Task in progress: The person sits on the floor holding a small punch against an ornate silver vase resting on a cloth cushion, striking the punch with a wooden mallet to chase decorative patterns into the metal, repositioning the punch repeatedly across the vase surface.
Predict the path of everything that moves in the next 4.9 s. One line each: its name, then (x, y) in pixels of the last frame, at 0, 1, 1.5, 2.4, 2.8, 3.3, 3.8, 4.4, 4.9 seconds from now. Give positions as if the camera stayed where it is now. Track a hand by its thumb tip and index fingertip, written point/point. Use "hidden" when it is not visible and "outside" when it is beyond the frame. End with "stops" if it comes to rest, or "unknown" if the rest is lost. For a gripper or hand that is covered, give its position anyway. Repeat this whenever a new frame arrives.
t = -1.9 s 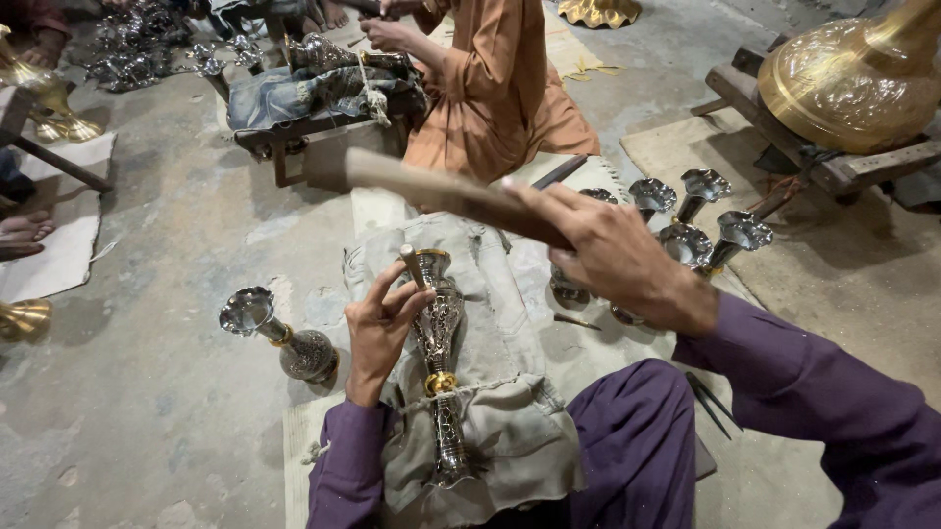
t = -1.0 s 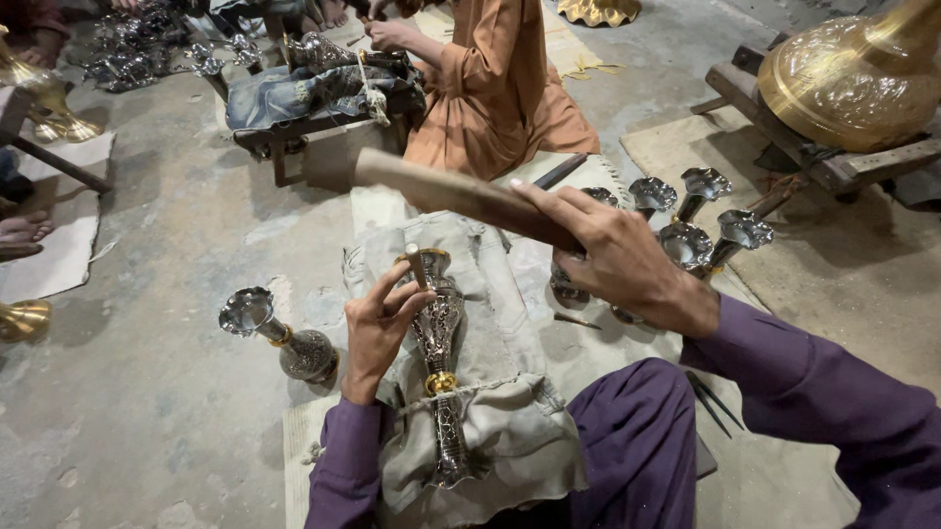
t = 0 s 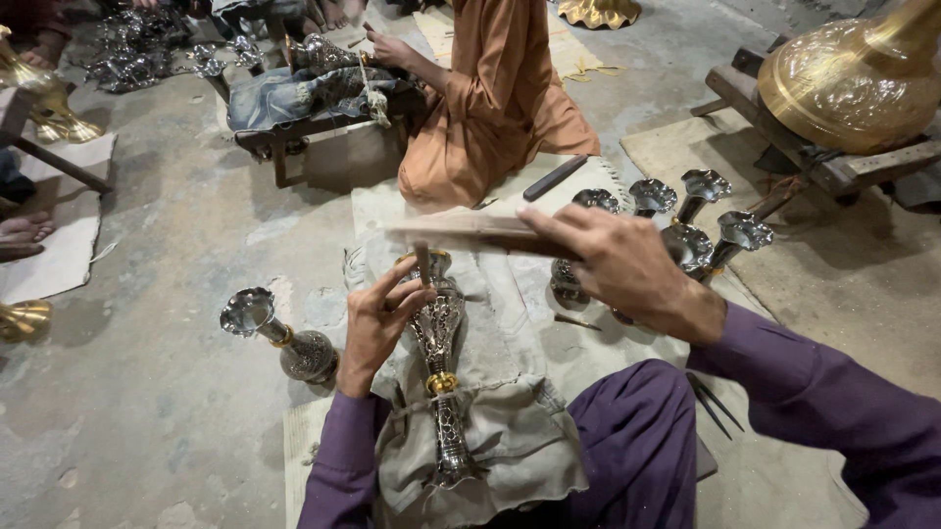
wooden mallet stick: (507, 235) (521, 214) (519, 215) (526, 216) (484, 190) (511, 205) (485, 187) (506, 276) (533, 219)
small metal punch: (425, 266) (408, 260) (408, 262) (413, 263) (413, 259) (415, 257) (405, 257) (335, 314) (414, 266)
left hand: (429, 294)/(418, 253) (425, 285)/(406, 254) (426, 286)/(404, 255) (426, 286)/(407, 254) (423, 287)/(407, 251) (426, 284)/(409, 248) (423, 284)/(400, 249) (364, 329)/(332, 308) (434, 291)/(412, 260)
right hand: (568, 252)/(534, 197) (561, 212)/(506, 183) (544, 207)/(496, 178) (554, 213)/(504, 179) (560, 220)/(511, 173) (568, 218)/(517, 173) (557, 209)/(515, 157) (545, 323)/(545, 276) (547, 303)/(553, 243)

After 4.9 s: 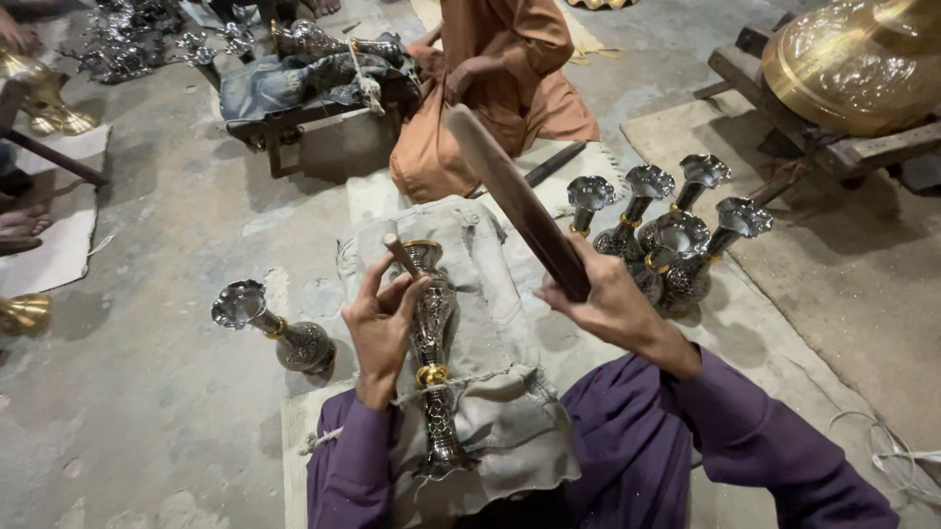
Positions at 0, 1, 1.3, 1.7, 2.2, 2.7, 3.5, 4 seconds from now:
wooden mallet stick: (522, 209) (505, 224) (525, 218) (486, 200) (503, 208) (518, 219) (508, 219) (516, 226)
small metal punch: (403, 257) (408, 263) (408, 262) (407, 256) (410, 255) (413, 255) (413, 262) (420, 272)
right hand: (537, 294)/(543, 233) (537, 223)/(501, 185) (541, 215)/(508, 186) (551, 218)/(514, 173) (550, 216)/(513, 173) (542, 217)/(506, 178) (548, 215)/(502, 180) (539, 222)/(500, 194)

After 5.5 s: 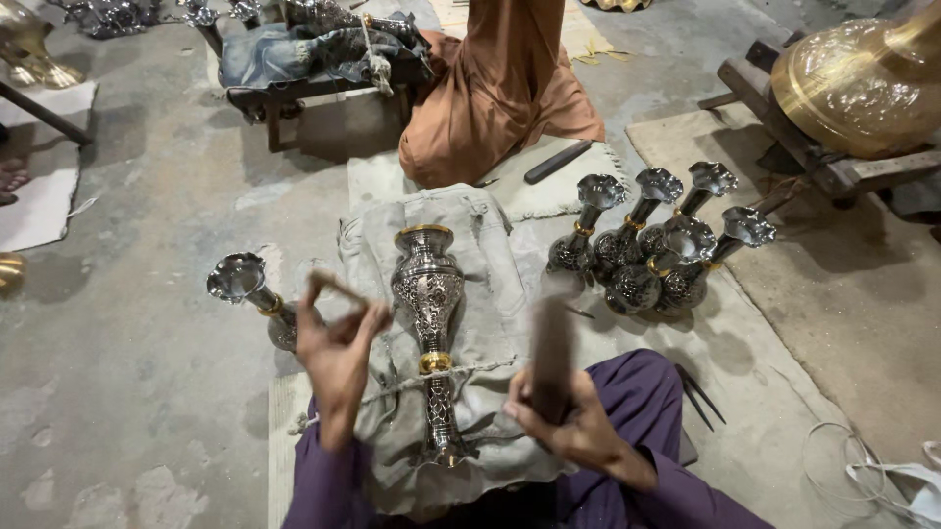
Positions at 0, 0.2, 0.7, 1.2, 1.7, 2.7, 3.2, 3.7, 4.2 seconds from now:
wooden mallet stick: (553, 357) (538, 337) (471, 204) (472, 188) (460, 184) (450, 168) (452, 160) (467, 169) (481, 172)
small metal punch: (343, 291) (367, 245) (384, 253) (388, 256) (376, 253) (375, 246) (379, 245) stops
left hand: (373, 308)/(317, 275) (394, 266)/(349, 232) (411, 271)/(376, 240) (412, 272)/(380, 241) (405, 268)/(370, 243) (403, 265)/(369, 238) stops
right hand: (511, 414)/(520, 392) (507, 409)/(515, 388) (538, 269)/(525, 196) (480, 186)/(421, 159) (471, 178)/(412, 152) (488, 154)/(432, 122) (499, 154)/(453, 120) (482, 164)/(442, 129) (486, 168)/(442, 141)

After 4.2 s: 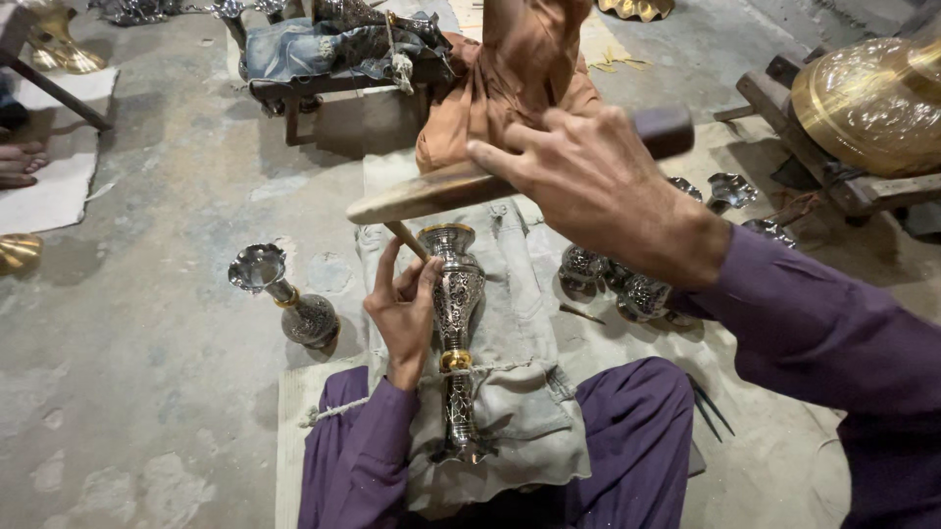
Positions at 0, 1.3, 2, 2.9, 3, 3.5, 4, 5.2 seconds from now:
wooden mallet stick: (518, 173) (561, 227) (575, 226) (606, 235) (578, 257) (579, 253) (587, 256) (594, 284)
small metal punch: (410, 241) (487, 234) (483, 234) (485, 237) (485, 239) (489, 236) (489, 238) (497, 232)
left hand: (432, 261)/(398, 229) (464, 263)/(484, 225) (466, 264)/(481, 224) (462, 265)/(480, 232) (463, 264)/(483, 230) stops
right hand: (523, 169)/(481, 140) (572, 288)/(588, 243) (616, 282)/(617, 220) (621, 289)/(637, 229) (614, 308)/(610, 246) (616, 303)/(615, 247) (614, 309)/(622, 251) (629, 343)/(630, 280)

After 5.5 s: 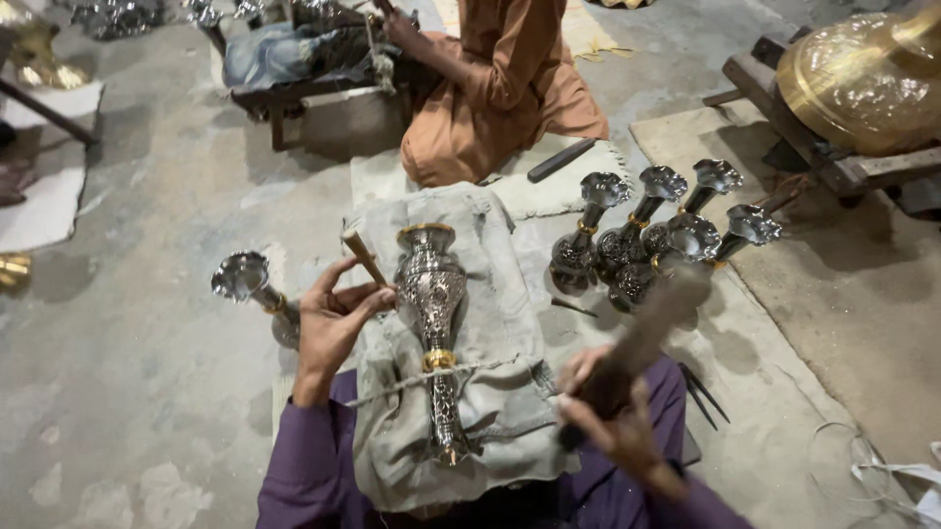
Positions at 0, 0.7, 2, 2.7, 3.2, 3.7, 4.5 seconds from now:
wooden mallet stick: (632, 353) (571, 322) (503, 245) (513, 225) (510, 249) (493, 256) (488, 262)
small metal punch: (366, 260) (434, 290) (433, 284) (439, 285) stops
left hand: (381, 292)/(365, 254) (432, 321)/(433, 276) (433, 320)/(428, 276) (436, 318)/(434, 274) stops
right hand: (559, 405)/(579, 379) (522, 411)/(532, 367) (555, 286)/(540, 235) (558, 273)/(542, 217) (550, 279)/(533, 225) (553, 283)/(535, 227) (561, 300)/(539, 257)

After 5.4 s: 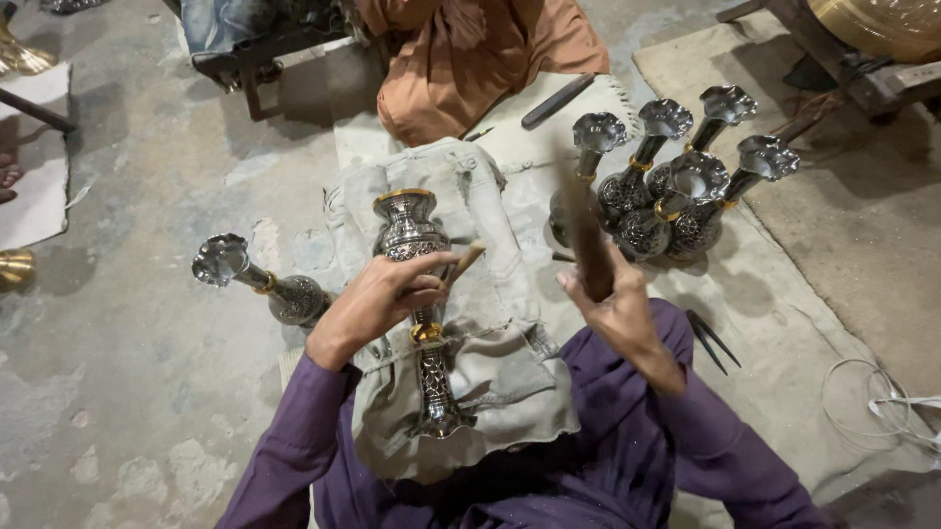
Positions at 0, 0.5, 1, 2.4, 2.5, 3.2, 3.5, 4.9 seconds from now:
wooden mallet stick: (582, 228) (543, 257) (529, 241) (536, 253) (556, 244) (560, 248) (580, 224) (615, 328)
small metal punch: (462, 266) (454, 256) (455, 251) (461, 253) (461, 253) (460, 257) (461, 258) (257, 380)
left hand: (441, 298)/(459, 252) (440, 291)/(451, 243) (440, 288)/(447, 240) (446, 284)/(455, 242) (447, 285)/(455, 242) (444, 288)/(453, 247) (441, 289)/(452, 249) (259, 376)/(262, 368)
right hand: (563, 280)/(572, 252) (568, 305)/(577, 268) (585, 279)/(575, 232) (578, 303)/(571, 254) (581, 298)/(574, 258) (577, 303)/(573, 259) (567, 303)/(565, 263) (569, 356)/(579, 349)

